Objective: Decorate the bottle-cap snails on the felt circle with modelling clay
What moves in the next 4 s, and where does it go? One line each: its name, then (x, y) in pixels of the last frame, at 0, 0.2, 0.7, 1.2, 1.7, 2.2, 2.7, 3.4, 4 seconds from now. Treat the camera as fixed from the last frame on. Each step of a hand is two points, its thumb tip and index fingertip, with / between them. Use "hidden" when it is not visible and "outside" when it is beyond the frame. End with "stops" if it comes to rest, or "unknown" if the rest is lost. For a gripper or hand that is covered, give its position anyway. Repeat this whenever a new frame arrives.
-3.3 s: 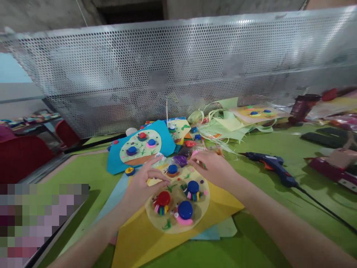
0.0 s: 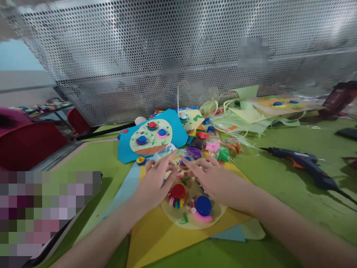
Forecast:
green clay in clear plastic bag: (223, 155) (223, 155) (223, 155) (223, 155) (223, 155) (223, 155) (221, 155) (188, 168) (186, 171)
left hand: (175, 168)/(177, 152) (175, 169)/(177, 153) (172, 166)/(175, 152) (170, 165)/(173, 150) (169, 167)/(173, 151) (165, 163)/(168, 150) (163, 171)/(175, 154) (174, 179)/(176, 155) (178, 176)/(165, 143)
right hand: (204, 180)/(182, 161) (204, 181)/(182, 161) (203, 181)/(180, 161) (203, 182)/(181, 158) (200, 180)/(181, 158) (223, 144)/(215, 142) (219, 158)/(213, 146) (196, 168)/(186, 160) (189, 173)/(181, 164)

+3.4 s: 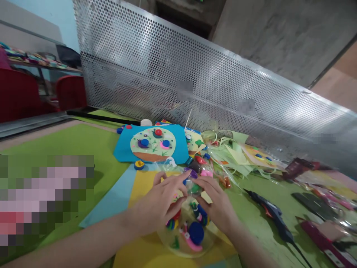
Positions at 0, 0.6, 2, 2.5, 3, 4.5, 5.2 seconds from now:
green clay in clear plastic bag: (195, 189) (192, 193) (199, 194) (193, 192) (199, 188) hidden (221, 185)
left hand: (179, 196)/(191, 174) (180, 194)/(180, 158) (180, 194)/(178, 160) (179, 194)/(173, 155) (182, 178)/(168, 159) (187, 194)/(180, 168) (188, 213)/(196, 180)
right hand: (198, 191)/(191, 181) (192, 194)/(186, 183) (194, 198)/(188, 184) (192, 196)/(186, 184) (197, 190)/(193, 179) (193, 200)/(191, 182) (184, 206)/(188, 202)

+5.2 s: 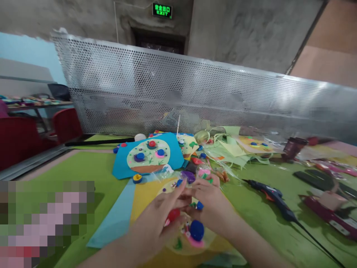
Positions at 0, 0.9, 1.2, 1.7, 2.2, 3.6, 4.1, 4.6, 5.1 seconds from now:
left hand: (183, 213)/(185, 181) (186, 208)/(176, 180) (190, 221)/(181, 185) (185, 219)/(184, 180) (187, 228)/(190, 186) (187, 225)/(186, 185) (189, 231)/(192, 192) (187, 226)/(186, 186) (188, 225)/(184, 184)
right hand: (182, 208)/(184, 203) (180, 208)/(185, 203) (182, 213)/(191, 210) (181, 218)/(192, 212) (182, 211)/(190, 198) (184, 206)/(197, 200) (185, 205)/(194, 203) (188, 210)/(197, 198) (185, 216)/(193, 199)

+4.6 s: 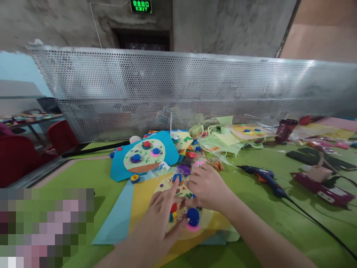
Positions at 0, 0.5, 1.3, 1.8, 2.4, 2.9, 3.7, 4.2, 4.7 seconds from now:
left hand: (181, 215)/(177, 179) (182, 214)/(176, 178) (185, 214)/(178, 180) (187, 209)/(178, 178) (185, 203)/(178, 180) (185, 196)/(175, 176) (181, 209)/(178, 178) (183, 201)/(178, 173) (168, 189)/(161, 166)
right hand: (183, 201)/(191, 189) (181, 207)/(188, 191) (180, 204)/(184, 194) (182, 205)/(184, 192) (177, 213)/(182, 191) (169, 229)/(184, 196) (179, 210)/(189, 200) (178, 212)/(189, 205) (174, 211)/(169, 208)

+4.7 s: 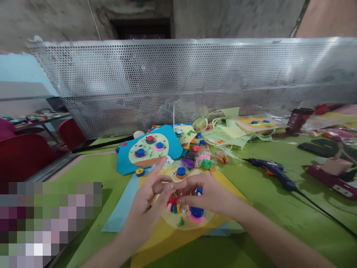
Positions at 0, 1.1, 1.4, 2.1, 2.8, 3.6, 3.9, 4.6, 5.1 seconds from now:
small piece of green clay: hidden (179, 189) (180, 190) hidden hidden hidden hidden hidden (203, 212)
left hand: (170, 182)/(163, 160) (172, 186)/(163, 165) (175, 185)/(161, 159) (187, 191)/(184, 178) (190, 194)/(188, 178) (208, 205)/(212, 189) (211, 206)/(212, 188) (204, 201)/(208, 189) (196, 206)/(205, 176)
right hand: (177, 203)/(171, 200) (178, 196)/(182, 199) (183, 196)/(184, 197) (202, 173)/(206, 182) (202, 172)/(210, 182) (204, 171)/(212, 181) (206, 169)/(210, 177) (205, 170)/(212, 179) (214, 174)/(211, 179)

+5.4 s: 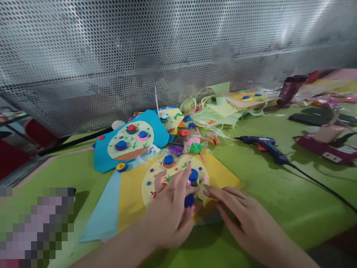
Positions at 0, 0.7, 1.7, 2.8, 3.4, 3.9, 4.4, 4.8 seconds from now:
green clay in clear plastic bag: (196, 148) (196, 148) (196, 148) (196, 148) (196, 148) (193, 149) (194, 146) (187, 157)
yellow sheet with felt circle and bottle-cap snails: (175, 187) (175, 187) (175, 187) (175, 187) (173, 187) (170, 183) (170, 183) (170, 192)
left hand: (183, 209)/(192, 168) (186, 203)/(198, 172) (189, 206)/(203, 181) (205, 237)/(194, 175) (187, 227)/(181, 199) (176, 217)/(192, 208) (168, 215)/(172, 212) (165, 170)/(171, 168)
right hand: (222, 202)/(205, 191) (217, 211)/(199, 194) (220, 208)/(203, 204) (217, 189)/(198, 177) (201, 145)/(195, 136) (193, 152)/(188, 142) (193, 151)/(187, 143) (191, 161)/(183, 155)

